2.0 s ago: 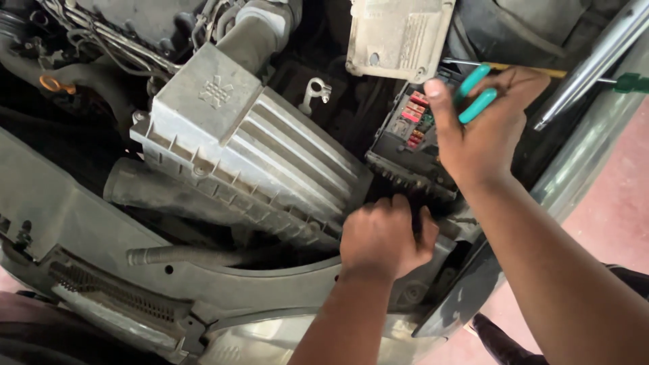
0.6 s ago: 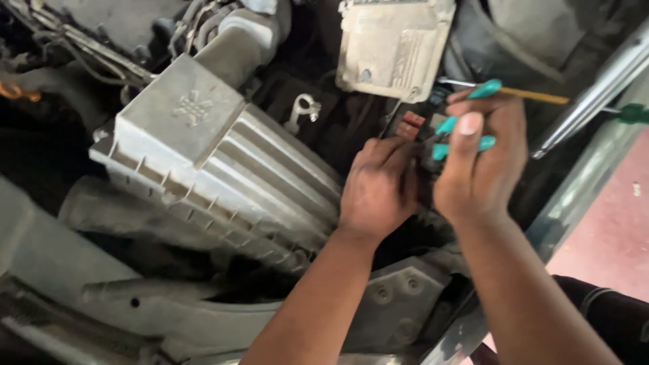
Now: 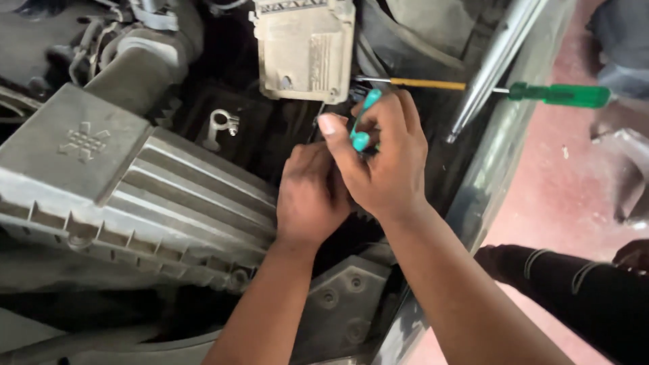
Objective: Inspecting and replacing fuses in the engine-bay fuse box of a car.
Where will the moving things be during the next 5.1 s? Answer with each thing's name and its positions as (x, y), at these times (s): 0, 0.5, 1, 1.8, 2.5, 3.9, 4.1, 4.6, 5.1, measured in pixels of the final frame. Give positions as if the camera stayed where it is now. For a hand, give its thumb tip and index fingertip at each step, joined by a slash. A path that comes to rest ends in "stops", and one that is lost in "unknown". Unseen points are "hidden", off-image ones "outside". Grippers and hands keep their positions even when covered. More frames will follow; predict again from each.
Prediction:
teal-handled needle-nose pliers: (362, 126) (362, 122) (391, 107) (381, 105) (382, 107) (365, 132) (361, 131) (387, 117) (392, 113)
left hand: (341, 166)/(343, 146) (561, 263)/(531, 218) outside outside/(643, 264) (336, 179)/(331, 163) (363, 186)/(323, 143) (361, 179)/(328, 145) (356, 165)/(327, 142) (349, 157)/(328, 145)
right hand: (330, 116)/(362, 123) (326, 118)/(360, 118) (358, 110)/(385, 102) (347, 102)/(376, 110) (358, 113)/(376, 115) (342, 121)/(357, 124) (337, 120)/(358, 128) (399, 76)/(413, 128) (427, 58)/(413, 105)

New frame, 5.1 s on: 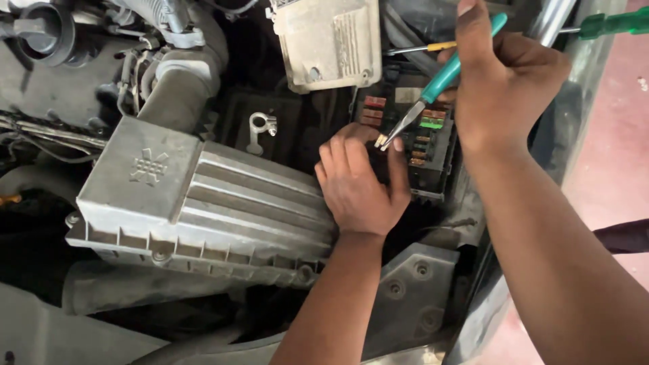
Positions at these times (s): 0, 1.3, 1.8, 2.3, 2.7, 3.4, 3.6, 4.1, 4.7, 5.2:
teal-handled needle-nose pliers: (438, 85) (469, 82) (415, 108) (427, 96) (409, 107) (403, 112) (404, 114) (401, 117) (397, 121) (395, 125)
small tan blade fuse: (382, 142) (379, 135) (377, 137) (389, 127) hidden hidden hidden hidden hidden hidden
left hand: (397, 140)/(373, 131) (385, 138)/(365, 128) (384, 144)/(365, 137) (374, 156)/(359, 130) (371, 156)/(356, 130) (371, 163)/(356, 134) stops
right hand: (473, 16)/(461, 71) (499, 17)/(490, 53) (383, 132)/(379, 106) (400, 128)/(404, 99) (390, 141)/(393, 113) (385, 145)/(387, 113) (385, 146)/(387, 112) stops

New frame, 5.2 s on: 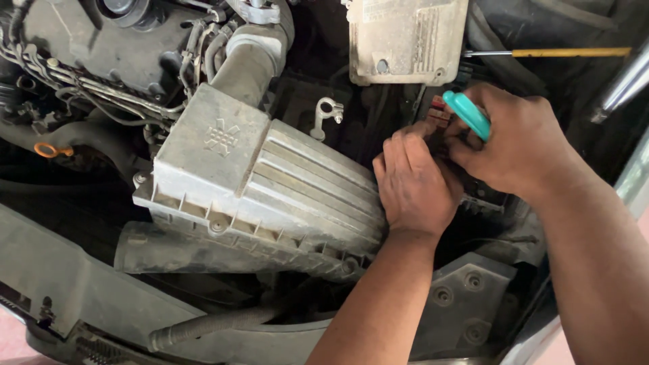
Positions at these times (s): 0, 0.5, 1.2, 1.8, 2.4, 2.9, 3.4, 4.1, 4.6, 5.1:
teal-handled needle-nose pliers: (469, 117) (468, 113) (448, 94) (425, 100) (522, 86) (505, 96) (490, 104) (514, 109) (509, 134) (543, 116)
left hand: (435, 155)/(424, 125) (437, 155)/(428, 124) (435, 155)/(429, 126) (434, 155)/(428, 130) (455, 157)/(437, 127) (459, 164)/(437, 130) (461, 167)/(433, 131) (461, 168)/(435, 131) (459, 163)/(438, 142) (464, 161)/(446, 141)
right hand: (452, 142)/(462, 105) (451, 142)/(469, 109) (450, 139)/(462, 119) (455, 138)/(475, 122) (503, 50)/(514, 59) (554, 63)/(494, 74) (508, 94)/(481, 103) (470, 97)/(529, 67) (483, 97)/(500, 111) (599, 39)/(576, 83)

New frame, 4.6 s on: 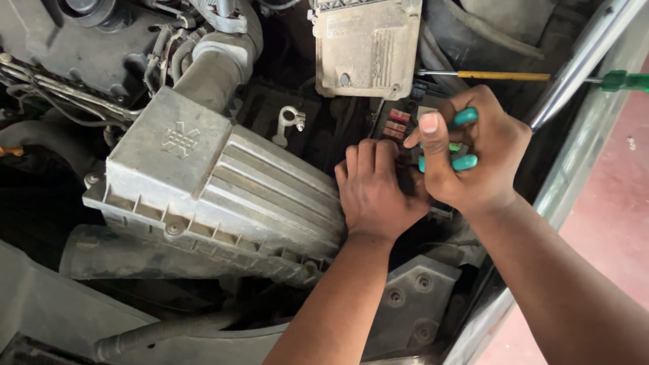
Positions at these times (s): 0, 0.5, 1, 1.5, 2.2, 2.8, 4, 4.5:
teal-handled needle-nose pliers: (448, 146) (477, 133) (485, 122) (445, 116) (420, 136) (418, 140) stops
small red blade fuse: hidden (408, 162) (413, 153) (403, 146) hidden hidden hidden hidden
left hand: (413, 174)/(395, 154) (417, 172)/(401, 152) (416, 161)/(403, 151) (408, 155)/(392, 143) (393, 164)/(381, 130) (389, 168)/(380, 134) (391, 167)/(383, 139) (392, 167)/(383, 139)
right hand: (425, 113)/(442, 126) (515, 71)/(503, 107) (533, 75)/(532, 69) (419, 112)/(428, 99) (407, 155)/(416, 127) (409, 162)/(416, 134) (416, 165)/(418, 144) (419, 166)/(421, 146)

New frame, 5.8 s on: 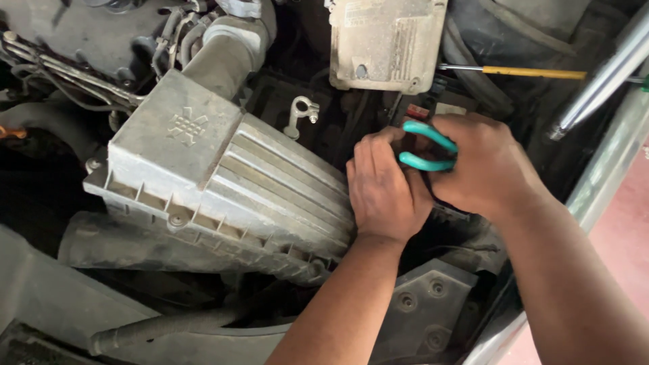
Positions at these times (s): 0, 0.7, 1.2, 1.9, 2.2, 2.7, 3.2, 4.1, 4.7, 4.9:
teal-handled needle-nose pliers: (431, 147) (429, 138) (431, 141) (432, 136) (434, 135) (432, 138) (423, 131) (454, 92) (458, 92) (470, 98)
left hand: (410, 162)/(401, 131) (393, 157)/(388, 125) (364, 143)/(358, 119) (364, 136)/(364, 115) (364, 138)/(363, 117) (366, 140)/(364, 116) (388, 145)/(369, 113) (418, 145)/(388, 109) (417, 156)/(378, 116) (418, 156)/(388, 114)
right hand: (430, 168)/(431, 138) (435, 158)/(422, 128) (424, 161)/(420, 133) (421, 158)/(426, 136) (427, 165)/(427, 136) (433, 167)/(429, 142) (424, 159)/(424, 125) (450, 125)/(452, 113) (460, 118)/(463, 111) (450, 115)/(459, 108)

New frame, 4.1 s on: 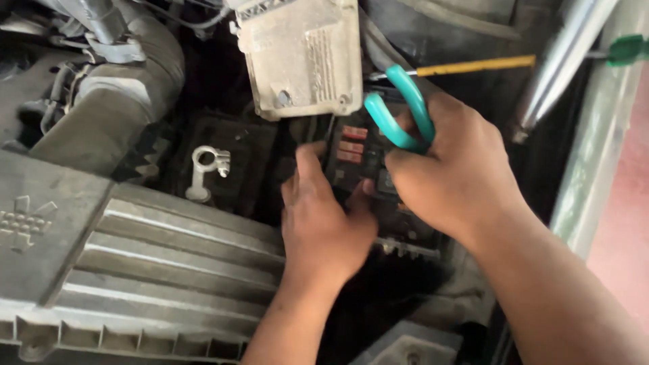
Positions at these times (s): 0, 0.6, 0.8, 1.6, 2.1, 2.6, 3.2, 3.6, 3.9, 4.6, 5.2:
teal-handled needle-nose pliers: (404, 114) (407, 113) (421, 120) outside (609, 144) (622, 195) (573, 234) (569, 237) (538, 237) (602, 276) (566, 191)
left hand: (371, 185)/(326, 144) (374, 197)/(318, 152) (374, 198)/(325, 152) (486, 285)/(389, 192) (471, 336)/(363, 240) (489, 341)/(391, 251) (486, 362)/(390, 274) outside/(387, 286) outside/(390, 295) (427, 304)/(388, 266) outside/(374, 276)
right hand: (405, 157)/(408, 138) (415, 147)/(420, 136) (398, 147)/(411, 134) (629, 136)/outside (511, 179)/(639, 86) (637, 214)/(575, 162) (561, 307)/(541, 260) (549, 315)/(535, 256) (518, 300)/(518, 256) (583, 356)/(548, 276) (541, 277)/(513, 216)

